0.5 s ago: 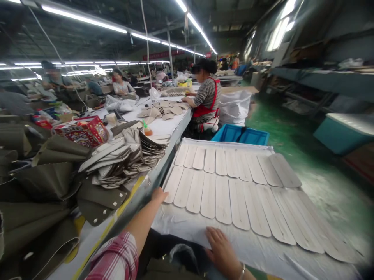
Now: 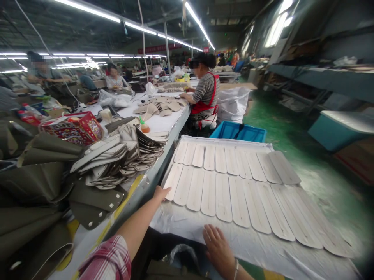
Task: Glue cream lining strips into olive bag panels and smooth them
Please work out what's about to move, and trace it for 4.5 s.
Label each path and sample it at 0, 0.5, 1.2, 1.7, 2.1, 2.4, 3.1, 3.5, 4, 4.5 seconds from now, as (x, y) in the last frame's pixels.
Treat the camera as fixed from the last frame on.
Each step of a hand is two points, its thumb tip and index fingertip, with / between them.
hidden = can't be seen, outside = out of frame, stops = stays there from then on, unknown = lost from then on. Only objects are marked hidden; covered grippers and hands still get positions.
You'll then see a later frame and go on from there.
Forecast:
olive bag body with cream interior: (168, 272) (168, 272) (168, 272) (168, 272) (168, 272) (168, 272) (168, 272) (168, 272) outside outside
cream lining strip with olive flap: (172, 181) (173, 181) (176, 184) (185, 178) (171, 145) (181, 158) (240, 244) outside outside outside
left hand: (170, 187)/(165, 189) (170, 187)/(168, 188) (173, 190)/(172, 190) (180, 181)/(180, 183) (161, 153)/(164, 149) unknown
right hand: (202, 247)/(201, 232) (208, 235)/(201, 230) (204, 234)/(200, 228) (202, 233)/(199, 228) (203, 234)/(198, 227) (220, 212)/(212, 198) outside outside outside outside

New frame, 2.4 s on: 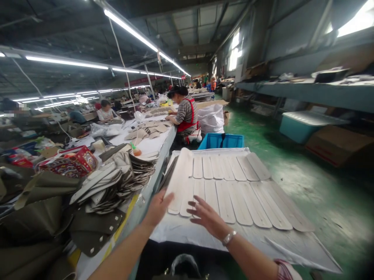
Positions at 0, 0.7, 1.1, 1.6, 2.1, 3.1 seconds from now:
olive bag body with cream interior: (175, 277) (175, 277) (175, 277) outside outside outside
cream lining strip with olive flap: (165, 174) (199, 241) outside outside outside outside
right hand: (195, 206)/(193, 199) outside/(198, 247) outside/(194, 260) outside outside outside

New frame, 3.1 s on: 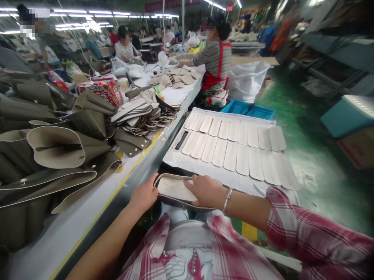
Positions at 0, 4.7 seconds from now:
olive bag body with cream interior: (182, 202) (169, 220)
cream lining strip with olive flap: (181, 190) (194, 192)
left hand: (154, 188)/(157, 174) (221, 182)/(217, 184)
right hand: (193, 204)/(186, 182) (228, 190)/(225, 197)

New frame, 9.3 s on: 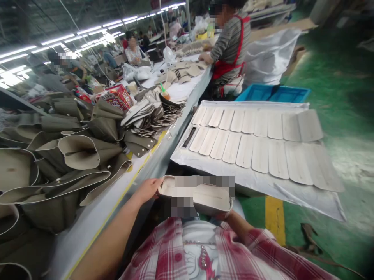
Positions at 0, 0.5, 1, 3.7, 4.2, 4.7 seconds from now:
olive bag body with cream interior: (196, 208) (192, 201) (192, 207) (192, 210) (190, 210) (193, 203)
left hand: (162, 180)/(162, 190) (162, 185)/(159, 193) (159, 179)/(161, 192) (157, 188)/(156, 189) (153, 182)/(158, 191) (159, 184)/(156, 191)

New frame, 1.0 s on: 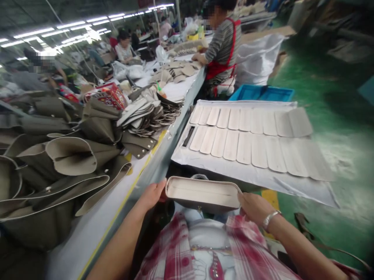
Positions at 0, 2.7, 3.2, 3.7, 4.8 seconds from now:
left hand: (164, 181)/(167, 194) (164, 190)/(162, 191) (159, 184)/(163, 194) (164, 186)/(162, 193) (169, 184)/(164, 187)
right hand: (235, 194)/(239, 209) (229, 193)/(232, 205) (230, 192)/(236, 205) unknown

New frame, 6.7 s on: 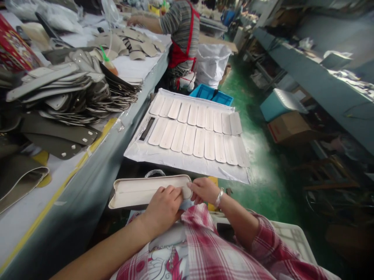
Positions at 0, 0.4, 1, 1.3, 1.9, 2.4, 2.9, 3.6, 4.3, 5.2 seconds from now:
olive bag body with cream interior: (146, 207) (146, 206) (158, 209) (157, 208) (156, 209) (164, 210) (163, 209) (160, 207) (156, 207) (153, 205)
cream lining strip with olive flap: (151, 191) (153, 191) (158, 194) (158, 193) (159, 193) (164, 197) (163, 198) (160, 197) (157, 195) (154, 193)
left hand: (184, 210)/(184, 197) (188, 210)/(186, 197) (115, 191)/(117, 187) (118, 194)/(123, 185) (155, 184)/(162, 173) (179, 182)/(185, 181) (176, 184)/(183, 181) (162, 184)/(173, 180) (147, 186)/(159, 180) (117, 188)/(127, 183)
right hand: (189, 184)/(194, 194) (187, 185)/(195, 189) (185, 190)/(196, 191) (183, 189)/(194, 192) (189, 192)/(197, 195) (192, 179)/(187, 180) (189, 181)/(186, 183) (181, 181)/(179, 179) (162, 180)/(154, 181) (124, 182)/(120, 187)

